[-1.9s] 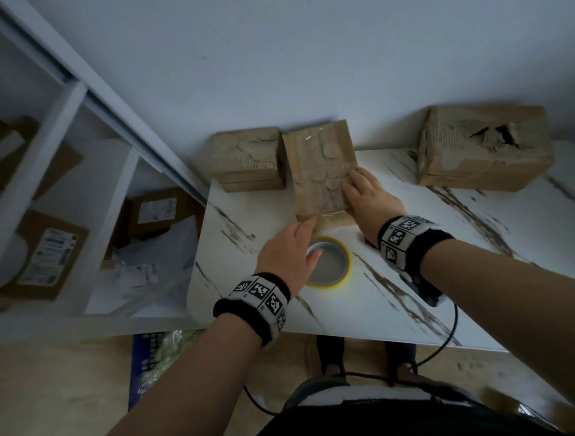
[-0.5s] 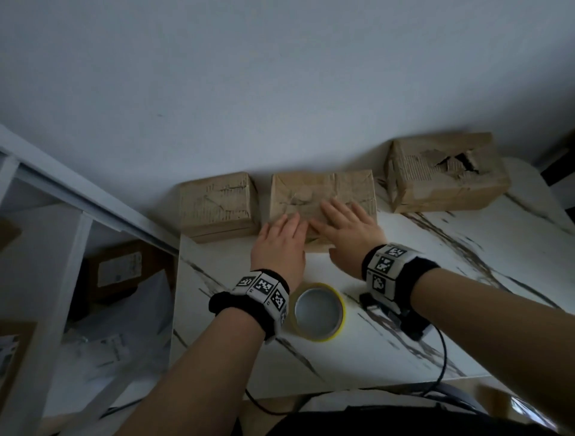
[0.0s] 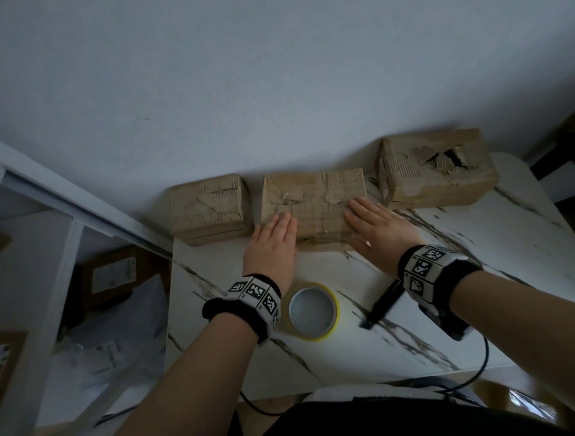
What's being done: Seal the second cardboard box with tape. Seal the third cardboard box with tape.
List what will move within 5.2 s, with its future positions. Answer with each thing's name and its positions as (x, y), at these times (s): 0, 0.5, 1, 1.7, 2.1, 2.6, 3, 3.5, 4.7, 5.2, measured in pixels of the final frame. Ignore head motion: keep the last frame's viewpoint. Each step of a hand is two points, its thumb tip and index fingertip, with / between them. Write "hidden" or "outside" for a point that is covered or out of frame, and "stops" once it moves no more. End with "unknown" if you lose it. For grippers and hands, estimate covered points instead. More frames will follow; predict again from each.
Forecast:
taped medium cardboard box: (314, 207) (313, 209) (295, 193) stops
cardboard box with torn hole: (437, 169) (437, 169) (437, 169) (437, 169) (437, 169) (437, 169) (437, 169) (437, 169) (447, 225) (442, 224)
black utility knife: (385, 303) (385, 303) (385, 303) (385, 303) (385, 303) (385, 303) (464, 291) outside hidden (563, 253)
left hand: (292, 239)/(292, 209) (298, 223)/(294, 208) (317, 235)/(284, 190) (277, 231)/(232, 195) (275, 222)/(235, 187) (333, 225)/(323, 186) (381, 242)/(376, 203) (444, 206)/(424, 166) (444, 253)/(405, 213) (445, 249)/(425, 204)
right hand: (350, 244)/(354, 229) (330, 225)/(337, 200) (328, 236)/(329, 182) (313, 212)/(321, 162) (312, 212)/(322, 161) (369, 265)/(384, 246) (432, 286)/(443, 293) (519, 245)/(540, 255) (475, 229)/(494, 214) (457, 228)/(466, 226)

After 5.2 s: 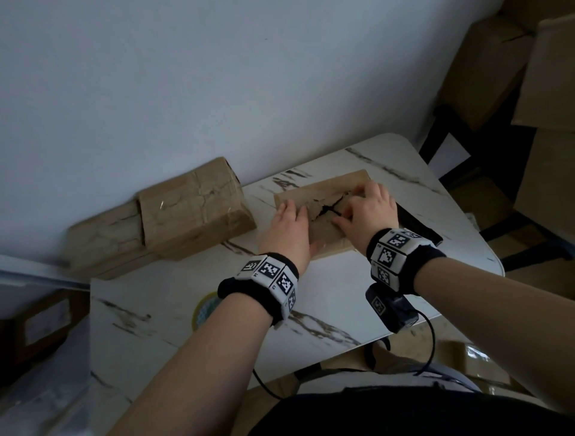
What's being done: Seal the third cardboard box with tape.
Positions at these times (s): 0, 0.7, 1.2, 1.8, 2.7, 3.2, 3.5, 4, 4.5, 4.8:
yellow tape roll: (211, 314) (211, 314) (211, 314) (211, 314) (211, 314) (211, 314) (211, 314) (218, 321) (223, 309) (238, 265)
left hand: (323, 236)/(303, 197) (322, 237)/(311, 200) (321, 236)/(311, 200) (321, 237)/(312, 201) (321, 236)/(313, 201) (321, 236)/(312, 202) (323, 238)/(311, 203) (233, 309)/(216, 309) (232, 318)/(231, 315) (237, 282)/(237, 278)
right hand: (332, 215)/(344, 210) (340, 213)/(351, 201) (349, 201)/(351, 206) (342, 213)/(346, 208) (339, 219)/(342, 213) (329, 209)/(352, 197) (329, 207)/(352, 198) (249, 252)/(253, 251) (254, 283)/(266, 287) (244, 257)/(250, 270)

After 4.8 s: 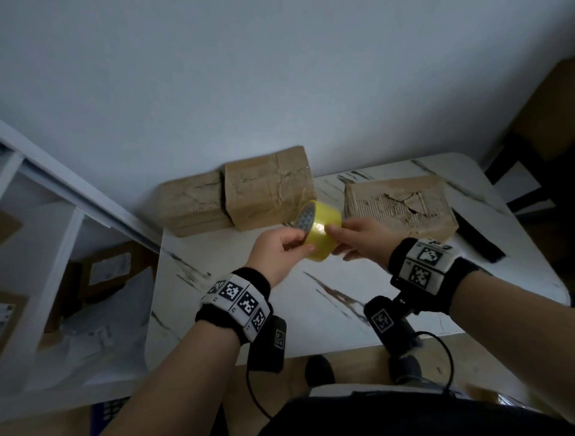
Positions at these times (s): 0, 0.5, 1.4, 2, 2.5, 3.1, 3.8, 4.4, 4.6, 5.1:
cardboard box with torn hole: (401, 209) (401, 209) (401, 209) (388, 211) (383, 212) (379, 216) stops
yellow tape roll: (318, 230) (393, 210) (464, 231) (465, 258) (460, 240) (472, 223) (446, 210) (460, 210) (463, 212) (475, 221)
left hand: (312, 247)/(312, 244) (379, 175)/(379, 169) (413, 174)/(413, 174) (374, 242)/(369, 197) (390, 233)/(370, 217) (408, 191)/(407, 202) (370, 179)/(368, 192) (363, 174)/(363, 186) (366, 175)/(364, 188) (358, 175)/(355, 187)
right hand: (324, 225)/(324, 239) (386, 208)/(402, 218) (427, 192)/(430, 196) (437, 226)/(443, 228) (426, 213)/(425, 214) (423, 206)/(428, 188) (423, 186)/(439, 198) (438, 185)/(454, 200) (438, 192)/(458, 205) (431, 205)/(458, 216)

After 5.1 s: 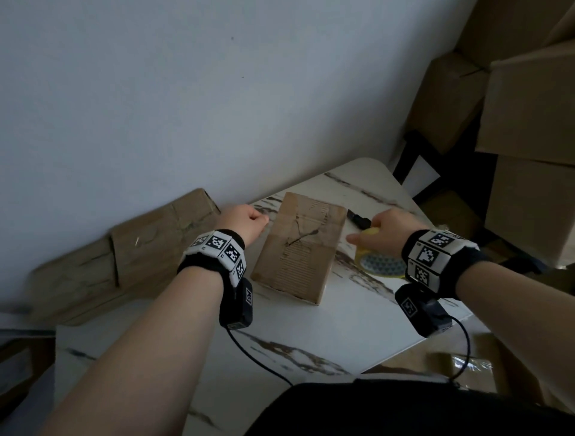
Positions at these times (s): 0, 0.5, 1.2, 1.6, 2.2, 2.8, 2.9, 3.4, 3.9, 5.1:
cardboard box with torn hole: (300, 247) (300, 247) (300, 247) (300, 247) (300, 247) (299, 241) (298, 242) (286, 222) (282, 217) (281, 216)
yellow tape roll: (383, 255) (376, 260) (369, 264) (366, 264) (363, 266) (366, 268) (367, 268) (326, 272) (326, 272) (316, 282)
black utility knife: (361, 221) (361, 221) (361, 221) (361, 221) (361, 221) (361, 221) (361, 221) (361, 221) (368, 217) (288, 229)
left hand: (265, 214)/(264, 231) (277, 219)/(262, 227) (275, 222)/(268, 233) (282, 222)/(271, 221) (322, 260)/(294, 217) (342, 279)/(333, 226) (335, 276)/(334, 227) (283, 261)/(307, 217) (265, 246)/(275, 218) (308, 261)/(303, 265)
right hand: (343, 234)/(372, 238) (338, 240)/(367, 246) (332, 243)/(361, 249) (333, 242)/(360, 251) (333, 243)/(362, 250) (334, 243)/(362, 257) (335, 244)/(361, 259) (360, 240)/(366, 232) (379, 242)/(377, 222) (296, 240)/(302, 213)

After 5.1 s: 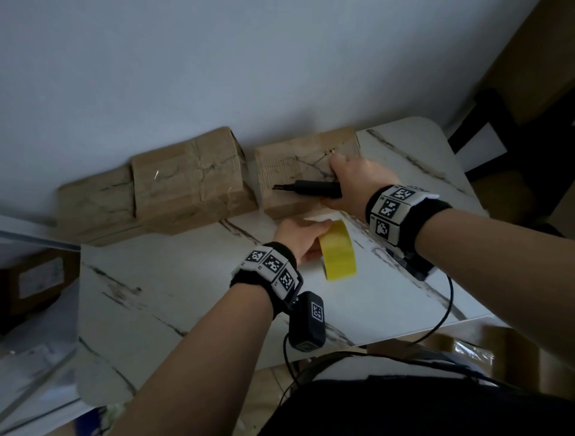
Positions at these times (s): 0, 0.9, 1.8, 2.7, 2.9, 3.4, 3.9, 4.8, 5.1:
yellow tape roll: (337, 250) (331, 250) (334, 251) (323, 260) (306, 260) (295, 261) (310, 225) (313, 214) (350, 209)
black utility knife: (316, 188) (338, 195) (339, 209) (363, 230) (353, 238) (360, 252) stops
left hand: (331, 225)/(325, 229) (318, 213)/(319, 220) (316, 214)/(319, 223) (314, 223)/(312, 229) (299, 219)/(297, 225) (292, 219)/(289, 224) (300, 173)/(302, 177) (310, 167)/(311, 166) (295, 175)/(272, 161)
right hand: (323, 201)/(335, 172) (346, 200)/(341, 190) (363, 200)/(366, 208) (375, 229)/(372, 222) (364, 246)/(364, 229) (324, 213)/(316, 213) (315, 173)/(318, 216) (321, 174)/(326, 176) (351, 163)/(354, 166)

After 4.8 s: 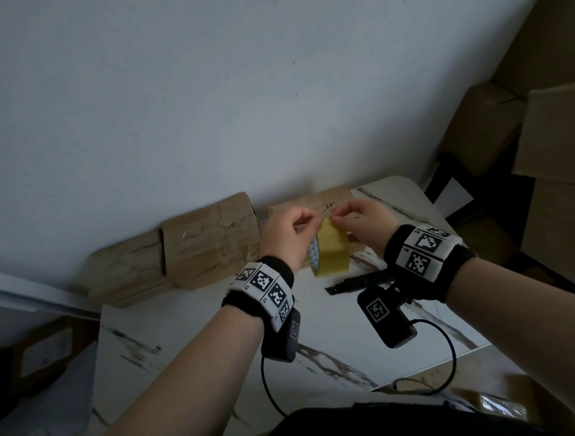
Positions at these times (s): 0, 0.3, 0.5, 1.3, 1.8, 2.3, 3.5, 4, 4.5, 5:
cardboard box with torn hole: (312, 216) (312, 216) (312, 225) (333, 232) stops
yellow tape roll: (329, 248) (356, 244) (371, 251) (387, 261) (388, 254) (376, 218) (382, 230) (406, 237) (414, 225) (400, 220)
left hand: (320, 215)/(320, 215) (305, 225)/(283, 216) (309, 231)/(285, 218) (366, 225)/(365, 220) (364, 222)/(362, 212) (365, 192)/(368, 194) (319, 180)/(321, 195) (304, 196)/(306, 208) (291, 198)/(290, 208) (283, 201)/(283, 215)
right hand: (328, 221)/(333, 221) (350, 211)/(354, 212) (358, 214)/(359, 215) (367, 222)/(360, 225) (360, 216)/(360, 199) (370, 199)/(382, 213) (374, 194)/(383, 209) (372, 205)/(416, 217) (380, 201)/(406, 200) (368, 202)/(397, 211)

